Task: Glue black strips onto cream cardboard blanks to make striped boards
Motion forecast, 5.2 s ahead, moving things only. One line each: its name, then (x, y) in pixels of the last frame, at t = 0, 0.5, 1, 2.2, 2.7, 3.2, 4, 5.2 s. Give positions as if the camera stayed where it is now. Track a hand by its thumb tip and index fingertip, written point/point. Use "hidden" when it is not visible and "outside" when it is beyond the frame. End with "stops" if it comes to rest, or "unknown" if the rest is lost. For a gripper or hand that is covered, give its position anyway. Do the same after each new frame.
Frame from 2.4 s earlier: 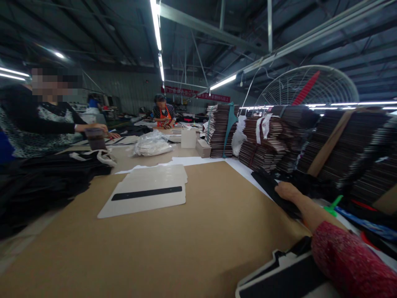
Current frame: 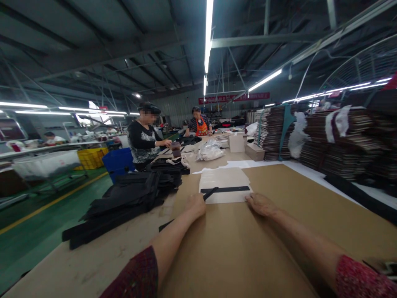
bundle of black strips: (191, 206) (170, 265) hidden hidden hidden outside outside outside
cream board with black stripe: (225, 189) (223, 269) outside stops
single black strip: hidden hidden hidden hidden outside outside (228, 290) (227, 287)
right hand: (246, 197)/(250, 201) outside unknown

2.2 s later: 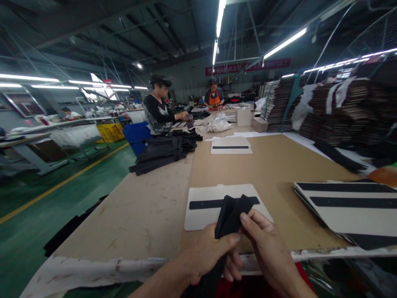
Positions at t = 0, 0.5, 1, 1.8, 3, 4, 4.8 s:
bundle of black strips: (220, 244) (157, 246) (181, 215) (183, 218) (183, 217) (174, 217) (173, 216)
single black strip: hidden (299, 200) (241, 190) (229, 191) (228, 190) (222, 193) (220, 193)
left hand: (243, 233)/(240, 240) (171, 243)/(187, 239) (193, 212)/(201, 207) (195, 215)/(200, 207) (193, 217)/(199, 207) (186, 216)/(199, 204) (187, 216)/(198, 200)
right hand: (240, 214)/(239, 226) (273, 168)/(273, 171) (212, 184)/(213, 184) (200, 192)/(196, 193) (203, 189)/(200, 187) (248, 187)/(250, 184) (249, 188)/(247, 191)

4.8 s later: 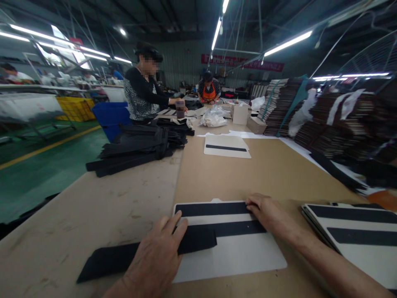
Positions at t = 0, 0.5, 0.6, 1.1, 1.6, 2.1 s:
bundle of black strips: (148, 252) (158, 243) (157, 242) (150, 249) (182, 240) (182, 240)
left hand: (169, 249)/(187, 221) (182, 232)/(194, 208) (182, 233)/(193, 209) (177, 243)/(192, 220) (204, 242)/(212, 220) (206, 245)/(212, 220)
right hand: (252, 206)/(250, 210) (249, 218)/(231, 205) (257, 219)/(238, 207) (286, 216)/(268, 210) (245, 212)/(225, 210) (222, 211)/(202, 207)

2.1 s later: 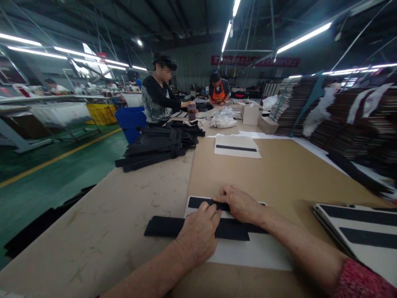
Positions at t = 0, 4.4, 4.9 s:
bundle of black strips: (195, 228) hidden (311, 203)
cream board with black stripe: (236, 233) (396, 241) (390, 242)
right hand: (232, 206)/(213, 201) outside outside

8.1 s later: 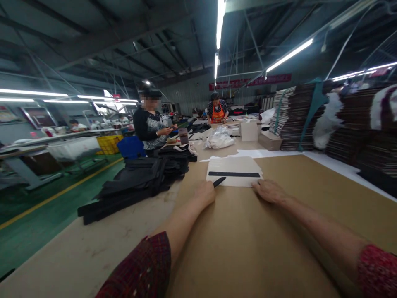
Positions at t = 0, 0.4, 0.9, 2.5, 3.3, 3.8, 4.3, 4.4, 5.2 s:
bundle of black strips: (214, 189) (201, 247) hidden hidden outside outside outside outside outside
cream board with black stripe: (234, 174) (232, 215) outside outside stops
right hand: (253, 182)/(258, 187) (267, 247)/(271, 246) unknown

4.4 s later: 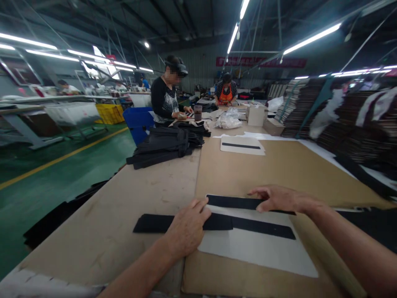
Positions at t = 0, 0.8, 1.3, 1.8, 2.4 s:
bundle of black strips: (182, 223) (178, 222) (177, 222) (182, 218) (188, 216)
left hand: (198, 224)/(209, 216) (195, 225)/(209, 213) (194, 225)/(209, 213) (199, 218)/(211, 204) (210, 210)/(222, 200)
right hand: (258, 209)/(248, 198) (284, 213)/(287, 210) (283, 212)/(286, 209) (288, 212)/(277, 212) (272, 218)/(253, 203)

